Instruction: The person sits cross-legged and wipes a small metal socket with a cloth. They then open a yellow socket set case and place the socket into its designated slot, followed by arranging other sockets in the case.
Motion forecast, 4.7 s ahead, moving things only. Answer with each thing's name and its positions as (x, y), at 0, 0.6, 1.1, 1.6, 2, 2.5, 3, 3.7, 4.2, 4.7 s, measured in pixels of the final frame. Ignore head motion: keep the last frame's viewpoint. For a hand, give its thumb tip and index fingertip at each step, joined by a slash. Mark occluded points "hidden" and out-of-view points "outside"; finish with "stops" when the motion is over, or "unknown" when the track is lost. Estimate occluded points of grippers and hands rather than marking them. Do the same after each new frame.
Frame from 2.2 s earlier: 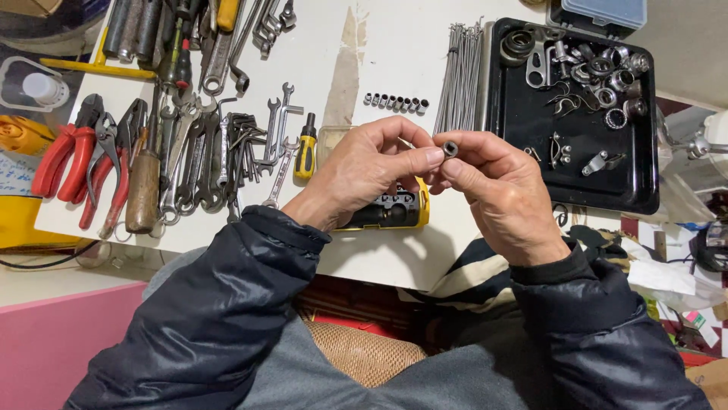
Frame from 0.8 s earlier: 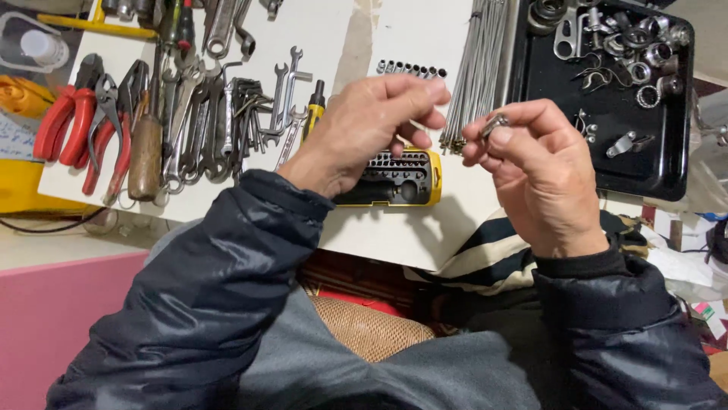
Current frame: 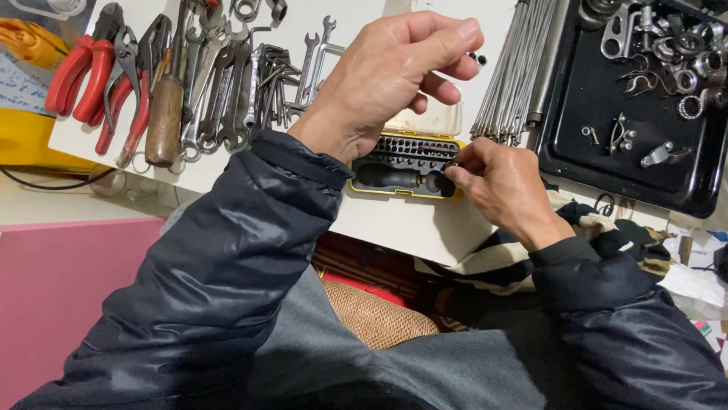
left hand: (473, 29)/(482, 47) (477, 40)/(482, 58) (482, 42)/(483, 60) (482, 49)/(485, 67) (486, 53)/(485, 74) (490, 64)/(486, 82) (484, 87)/(484, 89) (412, 193)/(419, 138) (408, 196)/(417, 142) (407, 200)/(416, 144)

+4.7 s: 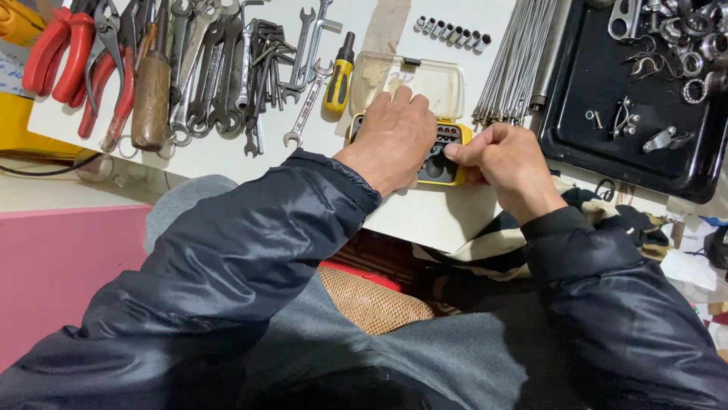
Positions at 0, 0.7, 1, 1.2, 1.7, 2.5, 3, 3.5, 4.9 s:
large chrome socket: (482, 43) (482, 43) (482, 43) (482, 43) (488, 40) (466, 146) (442, 148) (441, 144) (437, 145)
left hand: (406, 186)/(418, 128) (408, 158)/(418, 132) (407, 149)/(417, 128) (409, 149)/(418, 130) (409, 146)/(419, 129) (406, 162)/(415, 127) (393, 185)/(396, 116) stops
right hand: (443, 152)/(461, 157) (505, 94)/(514, 82) (505, 58)/(513, 40) (489, 49)/(500, 28) (491, 43)/(493, 34) (470, 156)/(471, 138) (444, 151)/(446, 143) (442, 150)/(444, 141) (438, 138)/(471, 152)

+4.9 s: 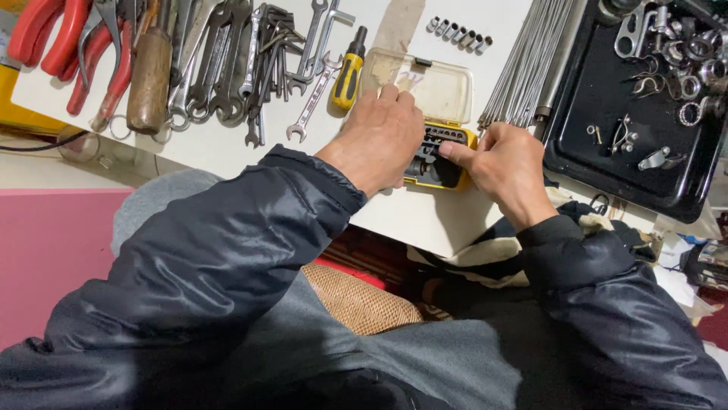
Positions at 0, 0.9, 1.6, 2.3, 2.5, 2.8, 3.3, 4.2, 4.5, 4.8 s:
chrome socket: (483, 44) (484, 41) (498, 130) (489, 169) (488, 168) (494, 159) (487, 156) (443, 148) stops
left hand: (392, 183)/(405, 121) (401, 155)/(401, 125) (396, 163)/(405, 127) (392, 182)/(415, 117) stops
right hand: (445, 143)/(477, 160) (480, 47)/(491, 29) (507, 137)/(507, 132) (492, 176)/(500, 165) (489, 170)/(498, 164) (493, 164)/(502, 155) (488, 160)/(494, 149) (441, 153)/(447, 146) (439, 149)/(445, 144) (438, 152)/(440, 146)

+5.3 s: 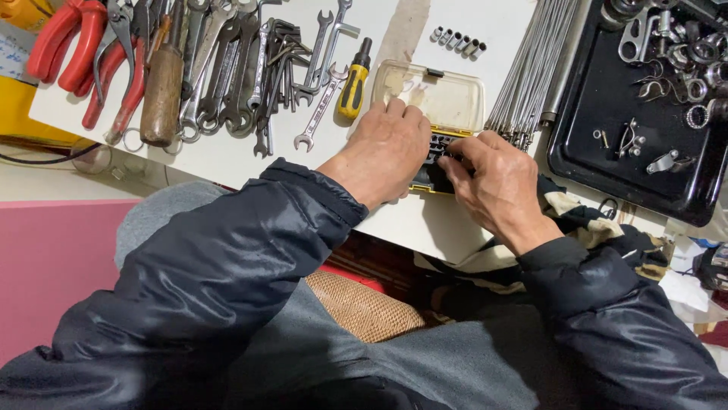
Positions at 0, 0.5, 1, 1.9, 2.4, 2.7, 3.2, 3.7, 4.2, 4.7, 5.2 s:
chrome socket: (478, 50) (478, 50) (478, 50) (482, 47) (453, 140) (430, 158) (429, 154) stops
left hand: (394, 187)/(415, 127) (394, 184)/(414, 126) (394, 188)/(414, 129) (392, 149)/(396, 130) (384, 156)/(398, 128) (387, 163)/(400, 129) (385, 164)/(400, 130) (385, 162)/(400, 131) (386, 172)/(400, 131) (383, 168)/(397, 128) (388, 154)/(395, 132)
right hand: (447, 157)/(450, 153) (442, 159)/(447, 157) (479, 120)/(485, 109) (479, 49)/(486, 41) (462, 145)/(461, 132) (438, 159)/(432, 154) (437, 159)/(436, 152) (436, 157)/(435, 153) (432, 157)/(439, 160) (495, 69)/(496, 63) (470, 45)/(480, 35)

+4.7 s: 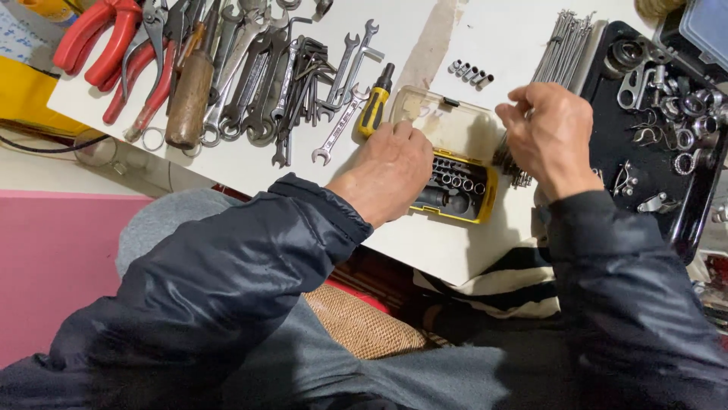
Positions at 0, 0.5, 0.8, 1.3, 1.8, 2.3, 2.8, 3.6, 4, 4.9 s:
small chrome socket: (485, 81) (488, 76) (500, 82) (447, 177) (439, 177) (439, 174) (436, 173) (436, 173) (436, 173) hidden
small chrome socket: (477, 77) (477, 77) (477, 77) (477, 77) (477, 77) (477, 77) (477, 77) (481, 74) (493, 97) (550, 164)
left hand: (397, 188)/(414, 152) (403, 175)/(412, 155) (405, 173)/(411, 156) (396, 190)/(416, 151) (399, 177)/(416, 157) (398, 178)/(416, 157) (399, 174)/(414, 155) (390, 169)/(397, 150) (387, 175)/(400, 151) (547, 180)/(560, 151)
right hand: (510, 106)/(511, 100) (487, 80)/(496, 72) (495, 86)/(504, 88) (452, 181)/(448, 173) (444, 184)/(441, 176) (443, 181)/(441, 177) (457, 157)/(463, 149) (484, 78)/(488, 69) (498, 98)/(496, 95) (556, 174)/(516, 149)

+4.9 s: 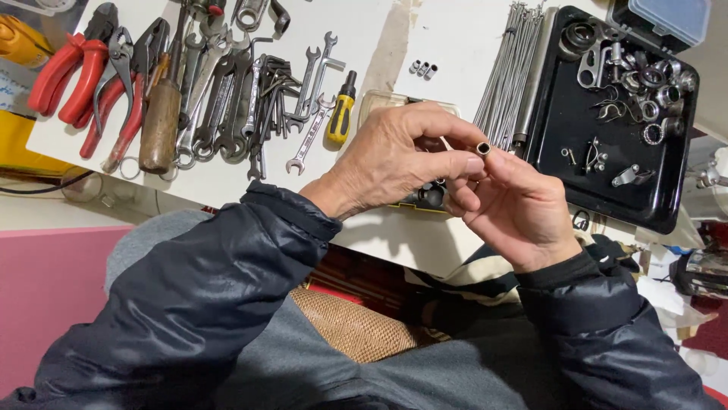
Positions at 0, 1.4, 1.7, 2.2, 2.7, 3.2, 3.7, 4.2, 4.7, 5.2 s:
small chrome socket: (483, 149) (451, 164) (448, 165) (448, 164) (448, 165) (459, 160) (475, 157) (469, 158) (464, 159) (475, 161)
left hand: (479, 165)/(487, 135) (440, 156)/(452, 155) (439, 158)/(454, 163) (438, 156)/(454, 165) (435, 159)/(450, 162) (451, 169)/(455, 142) (469, 173)/(475, 146) (470, 159)/(475, 143) (449, 148)/(466, 152) (454, 150)/(464, 172)
right hand: (493, 157)/(455, 138) (444, 169)/(457, 157) (444, 168)/(455, 159) (442, 167)/(453, 159) (440, 169)/(451, 158) (456, 167)/(455, 155) (470, 172)/(460, 167) (473, 170)/(462, 164) (460, 174)/(468, 160) (464, 172)/(475, 152)

